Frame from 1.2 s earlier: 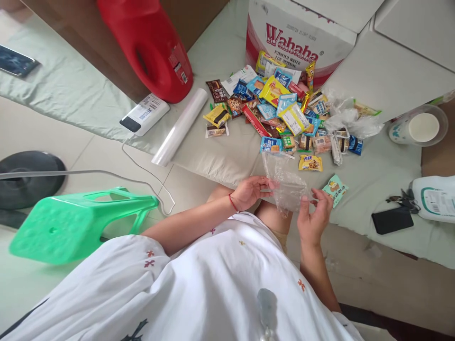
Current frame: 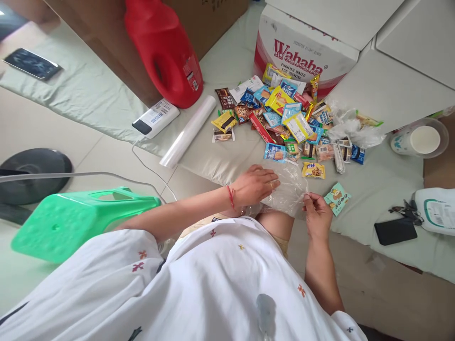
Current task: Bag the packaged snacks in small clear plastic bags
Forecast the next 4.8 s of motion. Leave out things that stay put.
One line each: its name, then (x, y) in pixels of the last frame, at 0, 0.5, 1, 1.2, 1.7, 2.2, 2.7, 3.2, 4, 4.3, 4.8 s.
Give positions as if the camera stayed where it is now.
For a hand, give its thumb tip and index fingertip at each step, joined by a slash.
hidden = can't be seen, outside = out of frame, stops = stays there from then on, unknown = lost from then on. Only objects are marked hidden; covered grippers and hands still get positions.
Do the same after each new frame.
clear plastic wrap sheet: (286, 188) (283, 190) (278, 188) (280, 189) (273, 191) (280, 193) (280, 191) (290, 195) (280, 182) (279, 185) (280, 188)
yellow snack packet with white back: (299, 127) (299, 127) (297, 125) (298, 126) (284, 178) (278, 183) (278, 183) (280, 190) (280, 184) (279, 186) (279, 191)
left hand: (272, 191)/(279, 187) (263, 191)/(268, 176) (256, 181)/(263, 168) (256, 181)/(263, 168) (256, 181)/(263, 168) (265, 159)/(254, 145) (277, 157)/(272, 162) (287, 185)/(290, 184) (282, 157)/(284, 151) (286, 173)/(280, 161) (277, 186)/(281, 185)
right hand: (306, 195)/(305, 196) (310, 185)/(317, 180) (303, 131)/(311, 129) (306, 113)/(308, 129) (291, 179)/(297, 184) (248, 208)/(255, 201) (265, 203)/(265, 200) (309, 218)/(312, 216) (273, 200)/(271, 199) (273, 202)/(271, 199) (273, 206)/(269, 203)

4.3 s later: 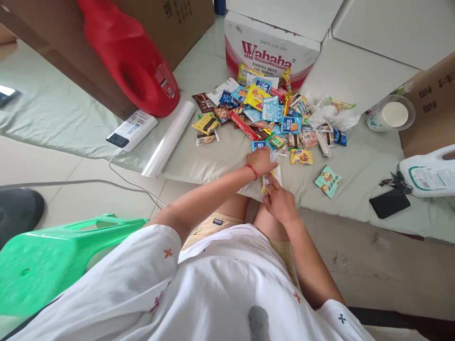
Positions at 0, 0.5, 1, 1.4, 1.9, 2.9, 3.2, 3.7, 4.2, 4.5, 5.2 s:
clear plastic wrap sheet: (272, 178) (273, 181) (274, 193) (270, 187) (266, 183) (265, 185) (263, 182) (264, 190) (263, 193) (261, 191) (261, 188)
yellow snack packet with white back: (271, 178) (272, 182) (272, 185) (269, 187) (266, 187) (264, 185) (262, 182) (263, 190) (263, 194) (260, 192) (261, 188)
left hand: (276, 165)/(268, 155) (270, 178)/(273, 178) (266, 181)/(274, 178) (261, 184)/(275, 181) (270, 181)/(269, 175) (264, 184)/(271, 183) (258, 180)/(267, 163) (261, 185)/(269, 185) (266, 189)/(267, 187) (264, 183)/(263, 185) (264, 180)/(263, 178)
right hand: (268, 195)/(265, 194) (269, 199)/(264, 198) (283, 209)/(284, 197) (274, 187)/(272, 186) (270, 175)/(273, 173) (265, 198)/(264, 180) (269, 195)/(263, 185) (280, 193)/(275, 186) (270, 179)/(270, 181) (270, 189)/(271, 190) (273, 184)/(267, 183)

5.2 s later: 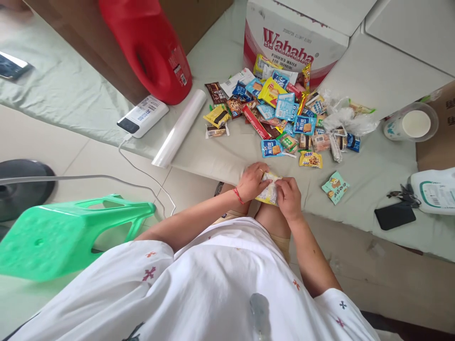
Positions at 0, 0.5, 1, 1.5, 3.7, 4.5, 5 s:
clear plastic wrap sheet: (269, 189) (271, 188) (278, 181) (277, 178) (445, 107) stops
yellow snack packet with white back: (269, 189) (271, 188) (278, 181) (277, 178) (448, 107) stops
crumpled plastic wrap wad: hidden hidden hidden hidden hidden (309, 161) (324, 160)
left hand: (270, 180)/(269, 178) (270, 171)/(271, 171) (285, 181)/(283, 176) (288, 166)/(291, 157) (244, 165)/(247, 166) (276, 152)/(270, 159) (273, 159)/(261, 162)
right hand: (279, 185)/(273, 183) (281, 195)/(270, 180) (292, 174)/(286, 183) (289, 180)/(284, 180) unknown

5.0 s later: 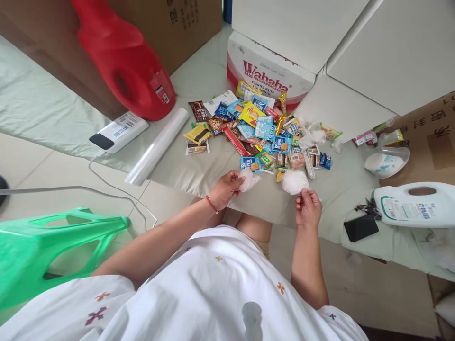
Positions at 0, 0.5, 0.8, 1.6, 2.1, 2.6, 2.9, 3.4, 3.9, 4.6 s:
clear plastic wrap sheet: (248, 180) (248, 189) (243, 190) (266, 194) (268, 192) (258, 185) (260, 186) (253, 185) (265, 185) (264, 190)
crumpled plastic wrap wad: (294, 181) (331, 139) (313, 159) (333, 146) stops
small crumpled plastic wrap piece: hidden hidden hidden hidden hidden (294, 194) (276, 200) (300, 194) (300, 176) (300, 176)
left hand: (249, 179)/(239, 179) (248, 190)/(240, 190) (247, 191)/(238, 191) (268, 196)/(266, 186) (268, 194)/(262, 192) (249, 183)/(243, 180) (250, 183)/(244, 182) (247, 184)/(241, 182) (257, 189)/(251, 188) (251, 188)/(245, 187)
right hand: (301, 189)/(303, 194) (337, 144)/(343, 150) (321, 165)/(326, 168) (279, 194)/(278, 194) (268, 198)/(272, 194) (294, 191)/(293, 186) (273, 190)/(273, 194) (302, 190)/(312, 183) (275, 192)/(274, 194) (284, 195)/(283, 198)

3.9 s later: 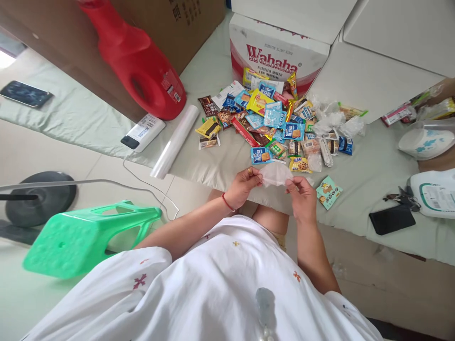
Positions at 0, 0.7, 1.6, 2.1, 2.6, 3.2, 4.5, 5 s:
clear plastic wrap sheet: (275, 173) (274, 179) (261, 200) (251, 195) (245, 187) (258, 180) (283, 202) (282, 200)
small crumpled plastic wrap piece: (314, 163) (314, 163) (314, 163) (318, 164) (360, 119) (350, 124) (350, 128) (350, 128)
left hand: (266, 178)/(261, 178) (261, 177)/(254, 177) (268, 189)/(262, 194) (246, 177)/(240, 183) (235, 172)/(232, 179) (241, 167)/(241, 174) (281, 184)/(277, 185) (268, 176)/(264, 181)
right hand: (285, 181)/(285, 183) (295, 184)/(296, 187) (278, 197)/(268, 197) (327, 172)/(330, 169) (372, 113)/(370, 114) (310, 141)/(309, 137) (283, 189)/(285, 193) (308, 190)/(308, 194)

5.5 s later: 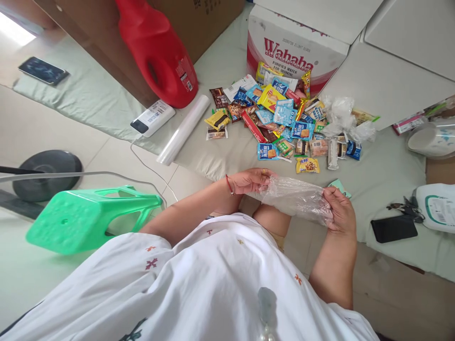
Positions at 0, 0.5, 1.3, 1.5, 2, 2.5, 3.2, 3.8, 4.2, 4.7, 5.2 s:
clear plastic wrap sheet: (296, 198) (287, 180) (279, 191) (282, 191) (273, 187) (269, 185) (275, 181) (270, 179) stops
left hand: (271, 184)/(276, 179) (261, 160)/(258, 160) (257, 179)/(259, 178) (261, 185)/(265, 182) (247, 169)/(241, 171) (249, 172)/(242, 173) (253, 166)/(256, 163) (245, 180)/(251, 169) (243, 178)/(250, 165) stops
right hand: (324, 190)/(323, 194) (304, 216)/(298, 213) (287, 165)/(285, 167) (304, 166)/(301, 168) (311, 176)/(313, 183) (297, 156)/(296, 161) (307, 170)/(305, 164) (296, 201)/(295, 186) (296, 188)/(292, 184) unknown

